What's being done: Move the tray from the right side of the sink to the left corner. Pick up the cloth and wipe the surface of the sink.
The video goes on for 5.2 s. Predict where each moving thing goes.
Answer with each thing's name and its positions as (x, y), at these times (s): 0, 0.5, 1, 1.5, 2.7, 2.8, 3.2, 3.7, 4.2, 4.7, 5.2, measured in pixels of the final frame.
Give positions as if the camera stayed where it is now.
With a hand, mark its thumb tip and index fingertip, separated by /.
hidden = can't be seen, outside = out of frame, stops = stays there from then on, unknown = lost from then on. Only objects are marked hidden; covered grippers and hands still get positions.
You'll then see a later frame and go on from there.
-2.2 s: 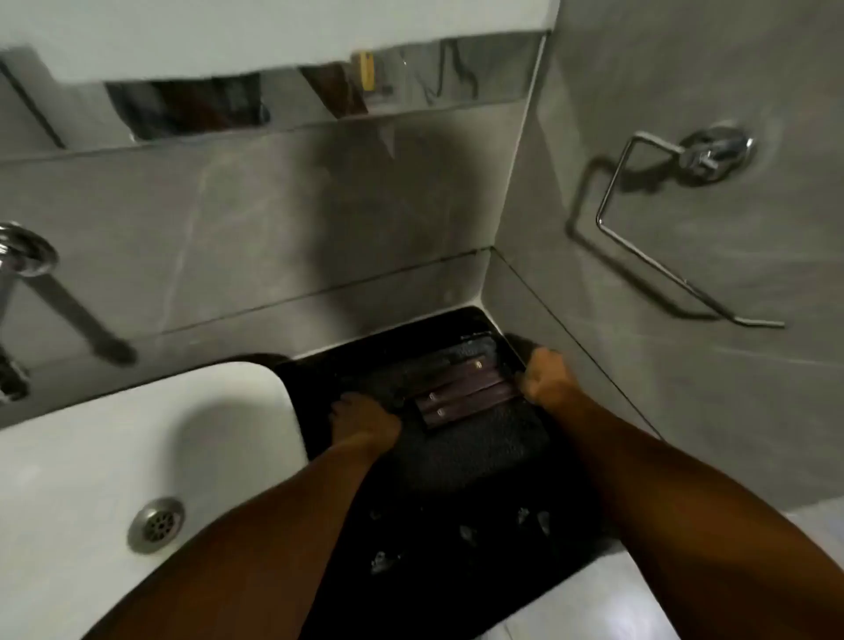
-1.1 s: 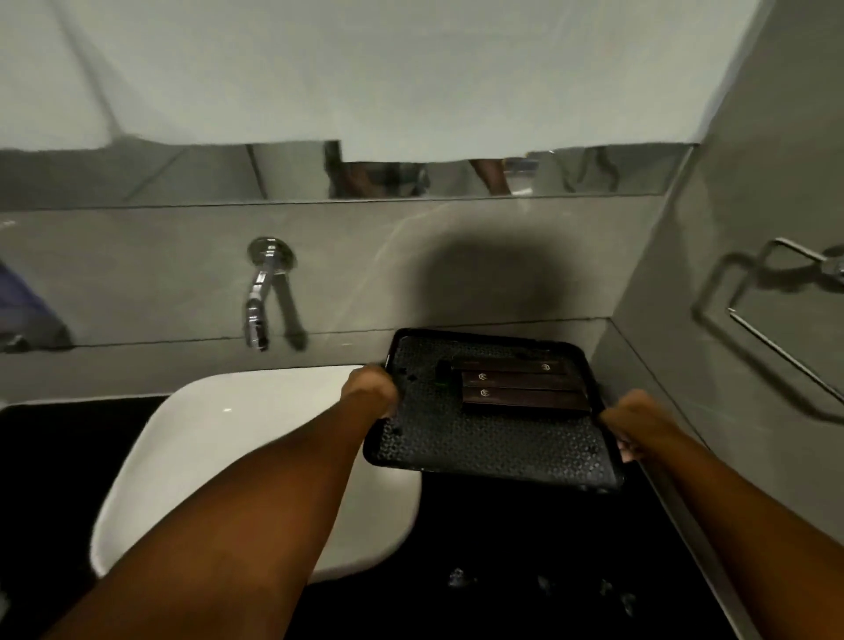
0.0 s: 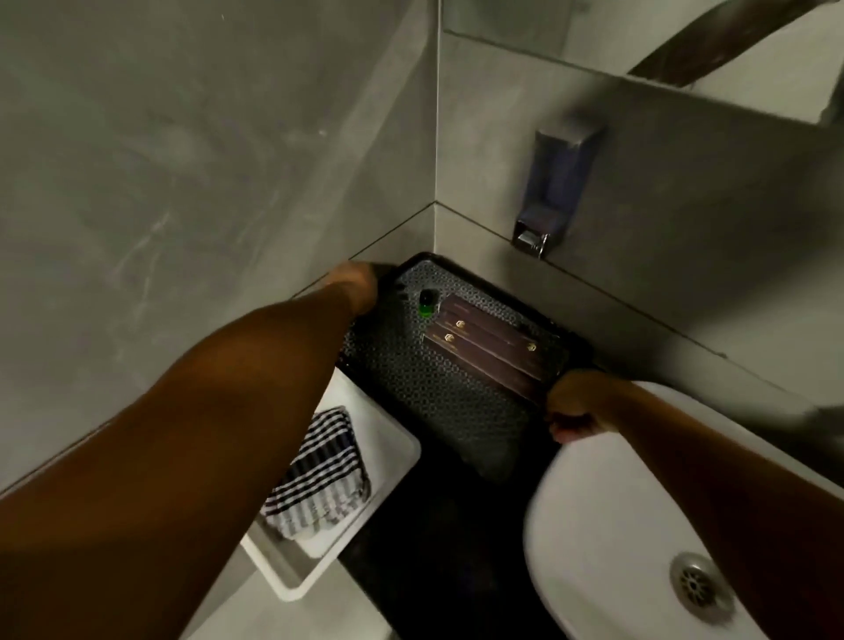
black tray with toiletries: (460, 367) (463, 365) (468, 368) (483, 354) (483, 354) (483, 354) hidden hidden hidden hidden hidden
black and white checked cloth: (320, 472) (320, 472) (320, 472) (302, 470) outside outside outside outside outside outside outside
left hand: (370, 296)/(368, 279) (393, 301)/(383, 293) (397, 316)/(394, 302) (299, 441)/(284, 418) outside outside outside outside outside outside outside
right hand: (553, 413)/(549, 420) (539, 400)/(544, 399) (512, 386)/(521, 382) (331, 458)/(338, 450) unknown

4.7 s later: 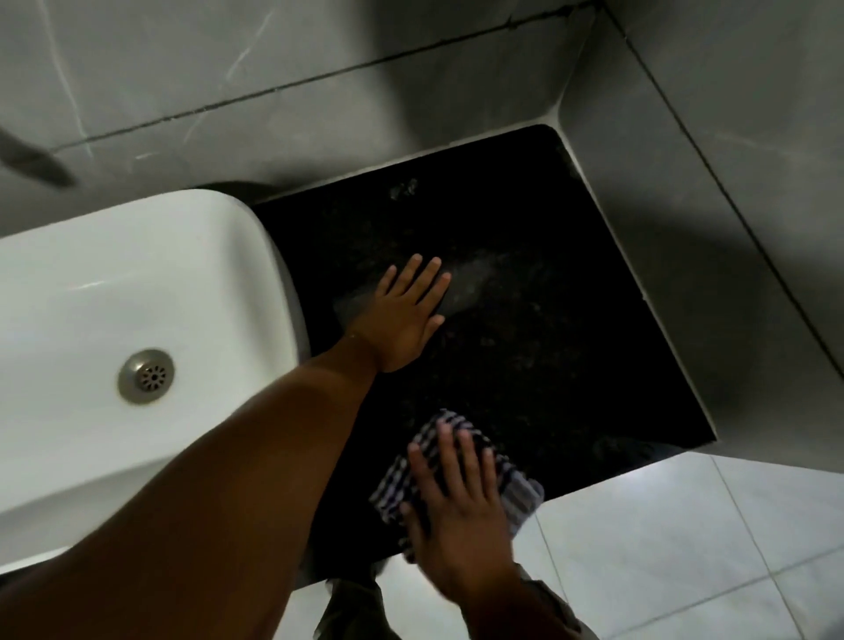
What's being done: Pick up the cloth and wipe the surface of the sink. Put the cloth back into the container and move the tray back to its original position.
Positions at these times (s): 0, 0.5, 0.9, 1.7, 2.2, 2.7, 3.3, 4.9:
black and white checked cloth: (455, 486) (561, 453) (538, 235) (406, 242) (563, 368) (612, 378) (543, 420) outside
left hand: (439, 315)/(441, 275) (444, 318)/(445, 278) (444, 377)/(431, 333) (437, 370)/(428, 329) (431, 371)/(424, 327) (431, 371)/(423, 328) (528, 403)/(509, 381) outside
right hand: (421, 499)/(433, 441) (520, 455)/(533, 402) (490, 218)/(510, 194) (382, 263)/(368, 236) (512, 378)/(522, 335) (560, 364)/(581, 323) (553, 423)/(584, 416) outside

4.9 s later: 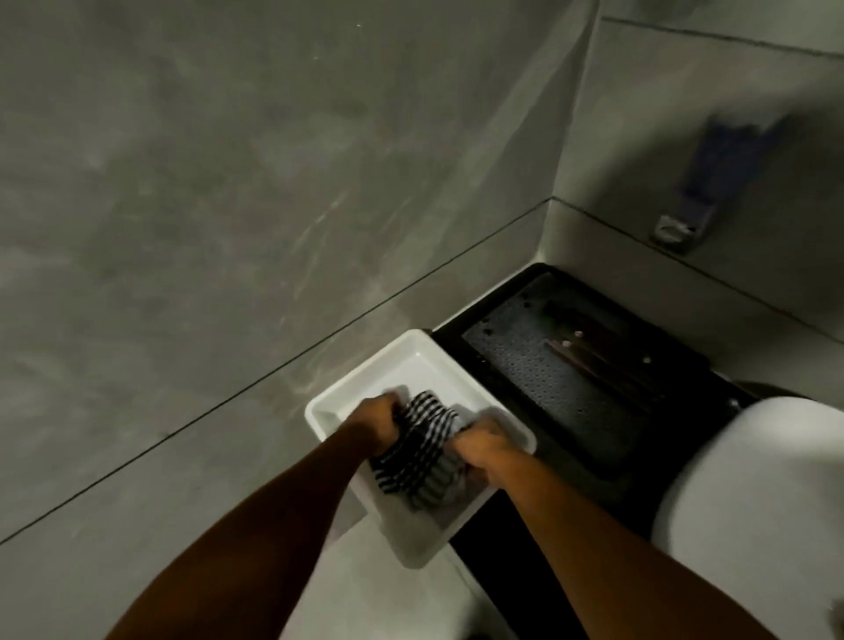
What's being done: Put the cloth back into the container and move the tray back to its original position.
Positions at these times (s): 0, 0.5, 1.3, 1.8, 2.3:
black tray with toiletries: (580, 369) (593, 359) (612, 347) outside hidden
black and white checked cloth: (422, 449) (445, 452) (445, 452) (445, 452) hidden
left hand: (404, 426)/(400, 413) (514, 320)/(504, 312) (507, 281)/(503, 269) (703, 429)/(681, 429) outside
right hand: (449, 433)/(464, 438) (662, 405)/(667, 412) (707, 416)/(710, 411) outside unknown

